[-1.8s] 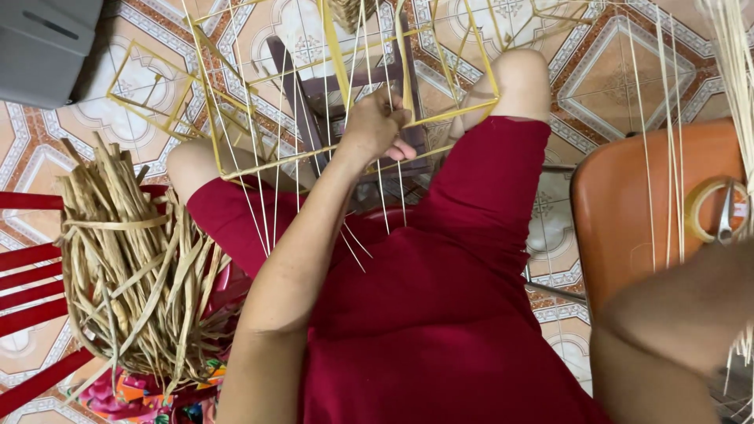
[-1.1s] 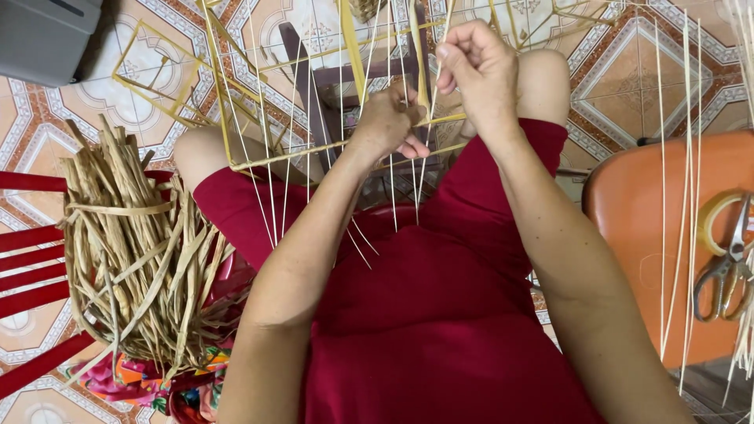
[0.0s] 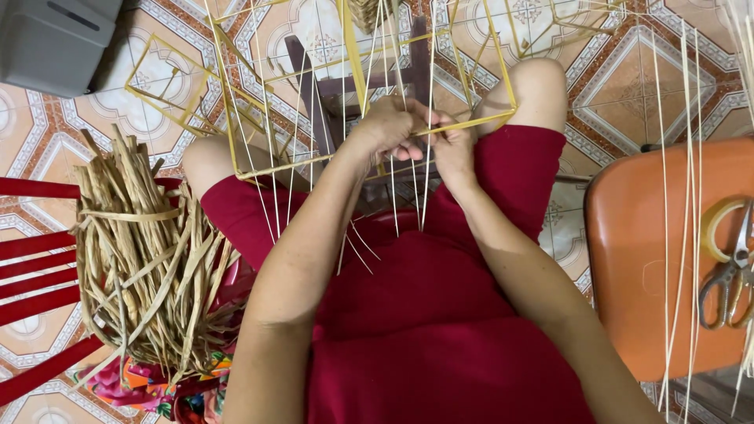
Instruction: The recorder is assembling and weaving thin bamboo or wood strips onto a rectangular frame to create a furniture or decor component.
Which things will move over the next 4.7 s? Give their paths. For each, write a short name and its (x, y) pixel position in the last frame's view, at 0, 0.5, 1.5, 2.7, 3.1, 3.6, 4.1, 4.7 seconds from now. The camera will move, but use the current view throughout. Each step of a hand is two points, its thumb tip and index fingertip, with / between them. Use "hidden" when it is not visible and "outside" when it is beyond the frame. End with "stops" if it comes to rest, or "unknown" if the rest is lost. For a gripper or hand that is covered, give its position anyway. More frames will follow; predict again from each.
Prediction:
flat dried fiber binding strip: (453, 116) (498, 171) (467, 147) (435, 72) (439, 72) (442, 69) (438, 72) (437, 73)
thin pale bamboo stick: (664, 177) (664, 177) (664, 177) (664, 177) (669, 212) (612, 146) (528, 50) (462, 74)
left hand: (427, 125)/(433, 121) (427, 117)/(434, 122) (424, 116)/(431, 109) (436, 115)/(438, 121) (442, 115)/(440, 120) (443, 113)/(444, 115) stops
right hand: (427, 129)/(420, 115) (479, 143)/(470, 158) (481, 152)/(472, 154) (656, 144)/(655, 139) (666, 254)/(675, 261) unknown

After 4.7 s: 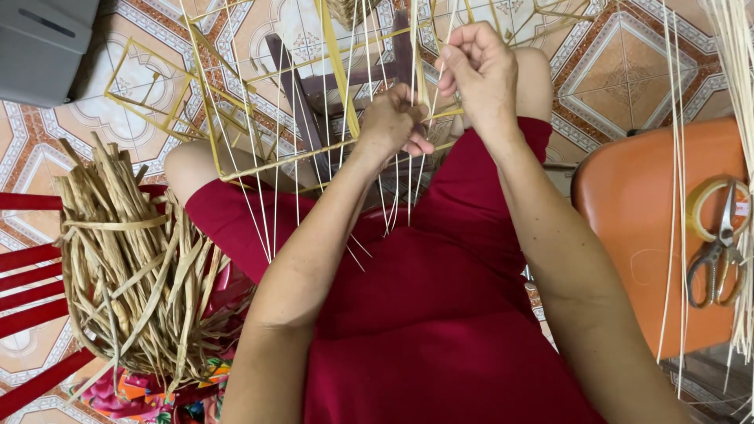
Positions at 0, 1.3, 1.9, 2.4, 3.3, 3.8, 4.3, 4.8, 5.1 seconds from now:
yellow rectangular wire frame: (339, 74) (341, 72) (340, 74) (340, 74) (336, 71) (336, 77) (324, 78) (326, 72) (319, 76)
flat dried fiber binding strip: (421, 71) (475, 139) (443, 91) (474, 138) (450, 62) (448, 69) (435, 66) (434, 57) (428, 60)
thin pale bamboo stick: (413, 71) (412, 65) (420, 67) (420, 66) (406, 62) (403, 64) (390, 66) (382, 63) (377, 67)
thin pale bamboo stick: (442, 71) (422, 68) (429, 69) (434, 68) (430, 64) (426, 66) (412, 68) stops
thin pale bamboo stick: (674, 183) (674, 183) (674, 183) (674, 183) (674, 183) (665, 197) (690, 284) (555, 163) (444, 63)
left hand: (425, 105)/(424, 109) (428, 107)/(427, 106) (441, 104)/(431, 110) (425, 97)/(429, 102) (441, 109)/(443, 109) (437, 111)/(433, 100) (426, 107)/(426, 97) (431, 100)/(432, 99) (428, 96)/(429, 97)
right hand: (449, 47)/(448, 45) (470, 128)/(467, 142) (447, 135)/(440, 118) (475, 136)/(468, 137) (648, 139)/(638, 137) (668, 263)/(677, 267) (749, 261)/(741, 253) unknown

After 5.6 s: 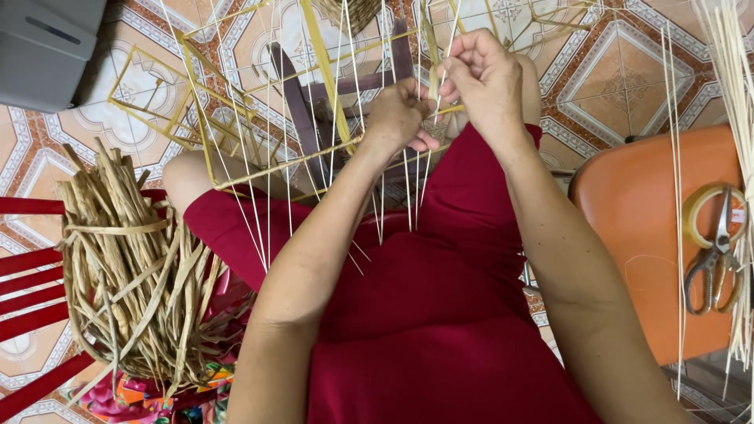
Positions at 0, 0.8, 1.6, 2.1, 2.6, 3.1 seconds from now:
flat dried fiber binding strip: (432, 65) (443, 117) (467, 62) (452, 120) (525, 121) (440, 70)
thin pale bamboo stick: (418, 68) (418, 70) (424, 69) (426, 65) (421, 66) (402, 72)
left hand: (431, 104)/(432, 102) (433, 105)/(437, 105) (447, 105)/(436, 108) (442, 104)/(435, 107) (444, 120)/(445, 95) (447, 105)/(450, 103)
right hand: (453, 57)/(453, 49) (445, 120)/(438, 102) (474, 126)/(461, 124) (462, 123)/(458, 110) (510, 105)/(499, 110) (683, 229)/(685, 228)

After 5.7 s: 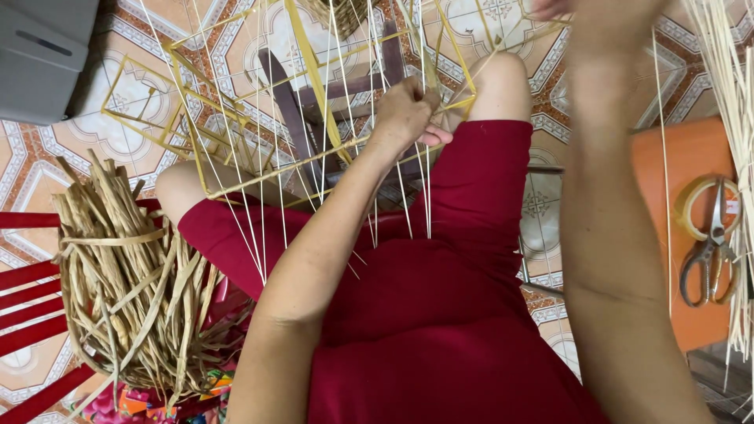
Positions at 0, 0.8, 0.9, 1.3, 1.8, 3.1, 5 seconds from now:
flat dried fiber binding strip: (430, 68) (431, 69) (431, 69) (438, 86) (474, 120) (483, 121) (449, 66)
left hand: (436, 93)/(435, 104) (436, 99)/(438, 99) (435, 99)/(436, 98) (435, 99)/(440, 95) (433, 93)/(443, 95) (422, 100)/(429, 82) (444, 97)/(446, 98)

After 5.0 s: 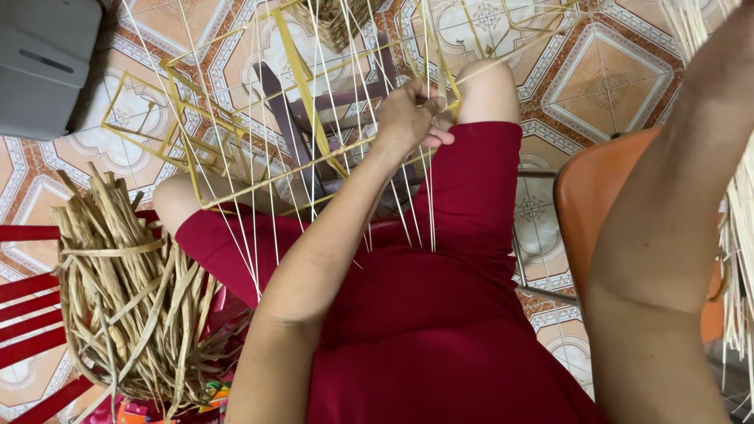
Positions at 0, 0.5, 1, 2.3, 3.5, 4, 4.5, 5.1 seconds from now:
flat dried fiber binding strip: (441, 71) (429, 64) (431, 57) (417, 47) (428, 93) (436, 105) (492, 99) (459, 128)
thin pale bamboo stick: hidden (516, 43) (452, 45) (453, 126) (448, 85) (446, 97) (441, 86) (437, 94)
left hand: (437, 101)/(439, 101) (436, 97)/(439, 101) (434, 95)/(435, 97) (433, 96)/(431, 93) (431, 102)/(438, 92) (437, 100)/(448, 101) (444, 102)/(446, 91) (443, 115)/(444, 126)

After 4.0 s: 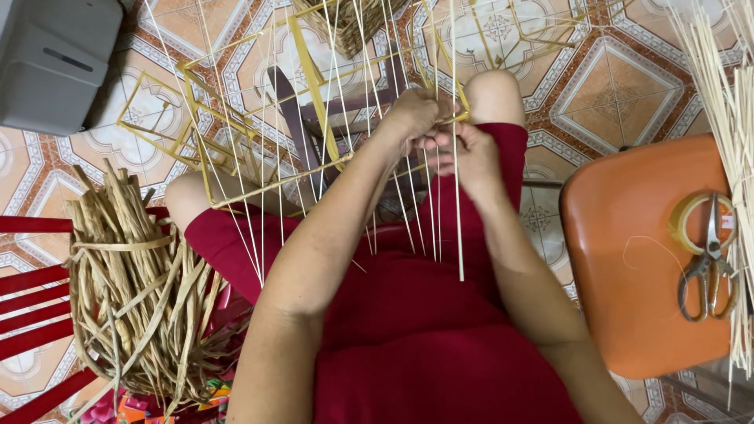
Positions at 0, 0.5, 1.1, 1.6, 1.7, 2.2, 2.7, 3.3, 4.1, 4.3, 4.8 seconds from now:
flat dried fiber binding strip: (444, 112) (501, 109) (465, 136) (493, 139) (492, 136) (468, 81) (477, 100) (486, 120) (460, 114) (460, 115) (490, 114)
thin pale bamboo stick: (455, 106) (451, 97) (449, 103) (453, 99) (451, 100) (455, 106) (436, 97) (451, 101) stops
left hand: (445, 107)/(455, 109) (452, 110)/(454, 99) (451, 123)/(451, 133) (437, 108)/(447, 100) (443, 116)/(453, 104) (458, 126)/(458, 102) (444, 129)/(453, 124) (459, 115)/(461, 116) (457, 114)/(455, 125) (457, 112)/(451, 127) (454, 87)/(459, 76)
right hand: (446, 135)/(437, 131) (476, 84)/(472, 99) (474, 152)/(471, 142) (502, 142)/(495, 146) (514, 143)/(507, 148) (479, 76)/(467, 83) (497, 127)/(491, 130) (500, 121)/(497, 125) (469, 103)/(458, 90) (467, 104)/(460, 84) (494, 117)/(495, 110)

